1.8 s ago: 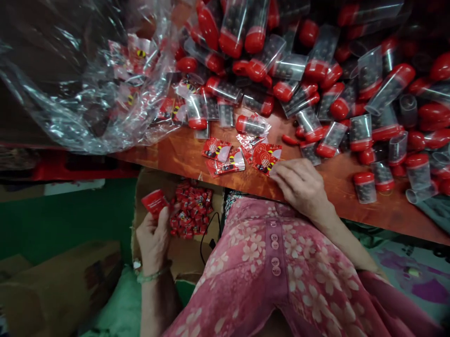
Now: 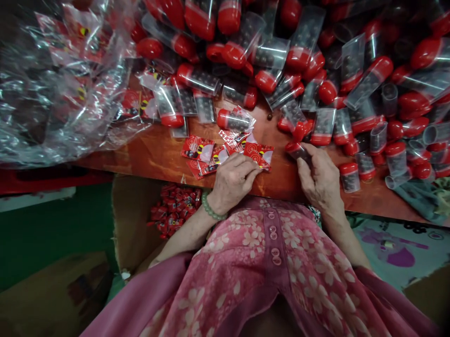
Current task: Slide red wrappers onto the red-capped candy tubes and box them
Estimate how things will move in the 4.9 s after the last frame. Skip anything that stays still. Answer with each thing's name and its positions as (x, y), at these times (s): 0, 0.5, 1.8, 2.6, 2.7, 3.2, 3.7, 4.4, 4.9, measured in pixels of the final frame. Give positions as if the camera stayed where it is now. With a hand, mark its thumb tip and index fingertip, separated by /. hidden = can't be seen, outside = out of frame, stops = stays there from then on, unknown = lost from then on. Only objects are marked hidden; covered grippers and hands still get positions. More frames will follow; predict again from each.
red-capped clear candy tube: (299, 152) (300, 172) (286, 170) (287, 160) (289, 154) (286, 168) (288, 177) (288, 168) (270, 157)
red printed wrapper: (256, 162) (279, 173) (281, 191) (283, 184) (282, 181) hidden hidden hidden (284, 179)
left hand: (262, 167)/(258, 172) (271, 178)/(263, 177) (276, 196)/(281, 195) (278, 191)/(277, 190) (277, 192)/(277, 186) (283, 185)/(285, 185) (282, 184)/(279, 189) (285, 181)/(283, 186) (284, 183)/(281, 181)
right hand: (300, 161)/(295, 145) (295, 182)/(288, 170) (279, 183)/(284, 149) (282, 170)/(291, 152) (285, 165)/(296, 148) (298, 168)/(285, 166) (298, 177)/(281, 165) (312, 165)/(280, 157) (283, 158)/(276, 154)

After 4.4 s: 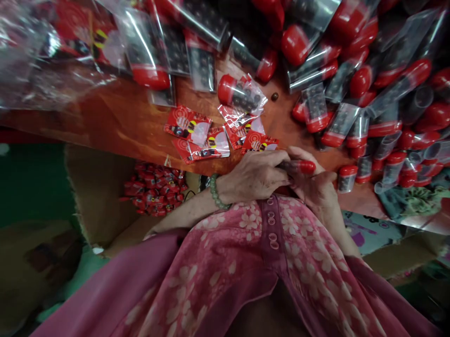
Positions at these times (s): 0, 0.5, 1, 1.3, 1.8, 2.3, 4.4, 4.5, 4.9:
red-capped clear candy tube: (298, 167) (284, 153) (348, 129) (330, 166) (326, 160) (314, 159) (341, 155) (337, 158) (320, 172)
red printed wrapper: hidden (292, 178) (287, 172) (282, 172) (281, 172) (281, 155) (293, 160) (293, 162) (287, 171)
left hand: (288, 178)/(283, 181) (292, 184)/(287, 179) (287, 180)/(284, 174) (282, 180)/(276, 175) (283, 166)/(281, 169) (293, 173)/(284, 162) (293, 179)/(280, 166) (291, 179)/(282, 168) (289, 182)/(278, 174)
right hand: (331, 172)/(289, 151) (300, 158)/(290, 150) (329, 144)/(314, 129) (324, 179)/(326, 159) (303, 173)/(306, 159) (287, 163)/(301, 155) (311, 167)/(314, 155) unknown

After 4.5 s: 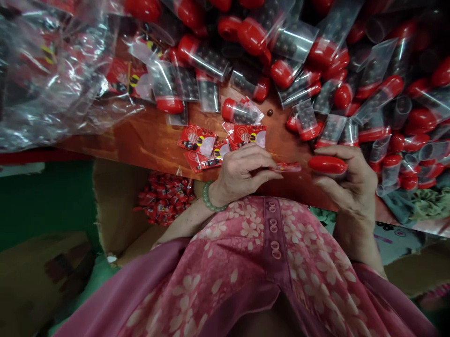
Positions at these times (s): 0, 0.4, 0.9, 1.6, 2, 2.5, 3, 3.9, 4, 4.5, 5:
red-capped clear candy tube: (326, 162) (310, 174) (306, 179) (294, 178) (300, 173) (278, 156) (278, 149) (260, 143) (261, 141) (260, 137) (261, 133)
red printed wrapper: (287, 168) (282, 175) (283, 176) (278, 177) (282, 178) (262, 143) (260, 129) (240, 114) (242, 112) (237, 115) (244, 113)
left hand: (286, 182)/(278, 173) (284, 186)/(275, 179) (285, 183)/(278, 177) (288, 186)/(280, 180) (299, 175)/(279, 185) (285, 159)/(283, 162) (278, 146)/(281, 155) (237, 118)/(273, 128) (245, 122)/(272, 129) (258, 122)/(261, 128) (271, 119)/(270, 128)

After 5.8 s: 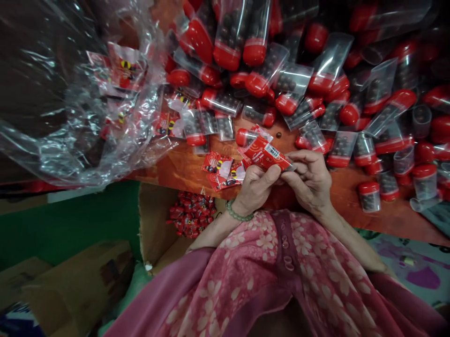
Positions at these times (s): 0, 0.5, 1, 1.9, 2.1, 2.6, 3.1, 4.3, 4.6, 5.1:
red-capped clear candy tube: (276, 159) (277, 180) hidden hidden hidden hidden hidden hidden hidden hidden
red printed wrapper: (267, 154) (270, 177) hidden hidden hidden hidden hidden hidden hidden hidden
red-capped clear candy tube: (342, 149) (342, 149) (342, 149) (342, 149) (342, 149) (344, 144) (344, 143) (280, 186) (288, 194) (280, 206)
red printed wrapper: (229, 176) (229, 176) (229, 176) (234, 177) (237, 173) (238, 177) (237, 180) (241, 200) (241, 200) (258, 188)
left hand: (280, 167)/(283, 181) (282, 195)/(287, 204) unknown
right hand: (280, 176)/(290, 160) (282, 200)/(292, 187) (271, 186)/(268, 181) (277, 183)/(273, 173) (297, 179)/(293, 171) (332, 148)/(357, 124) (330, 147)/(354, 119) (281, 194)/(289, 181) (292, 185)/(291, 181) (255, 192)/(267, 196)

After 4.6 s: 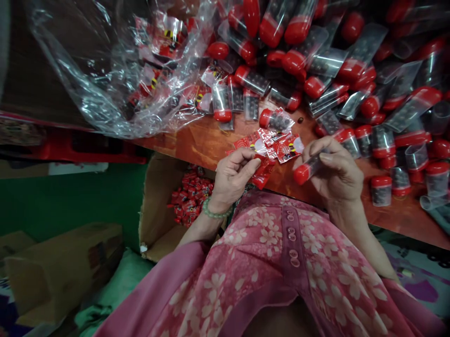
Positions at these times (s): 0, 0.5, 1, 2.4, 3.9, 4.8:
red-capped clear candy tube: (309, 168) (299, 180) (300, 178) (323, 174) hidden (313, 213)
red printed wrapper: (262, 170) (280, 160) (281, 154) (292, 165) (287, 175) (289, 179)
left hand: (261, 161)/(258, 163) (274, 158)/(272, 166) (282, 163)/(279, 171) (288, 167)/(279, 171) (285, 180)/(280, 183) (288, 183)/(279, 181)
right hand: (318, 156)/(313, 156) (277, 164)/(286, 171) (282, 163)/(288, 168) (304, 171)/(302, 163) (288, 182)/(280, 178) (319, 208)/(309, 198)

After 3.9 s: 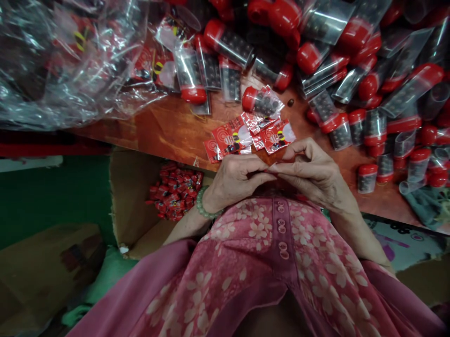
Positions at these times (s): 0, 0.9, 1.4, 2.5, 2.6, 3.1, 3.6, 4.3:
red-capped clear candy tube: hidden (303, 207) (318, 164) (290, 165) (289, 165) (292, 165) (296, 166) (286, 171)
left hand: (274, 174)/(269, 178) (278, 178)/(267, 176) (279, 182)/(265, 180) (281, 179)/(277, 178) (283, 180)/(277, 181) (299, 178)/(290, 180) (296, 180)/(281, 184) (305, 164)/(295, 175)
right hand: (278, 178)/(268, 174) (309, 202)/(299, 192) (315, 170)/(328, 150) (296, 170)/(293, 154) (295, 169)/(291, 153) (300, 170)/(288, 153) (304, 167)/(301, 154) (289, 177)/(287, 158)

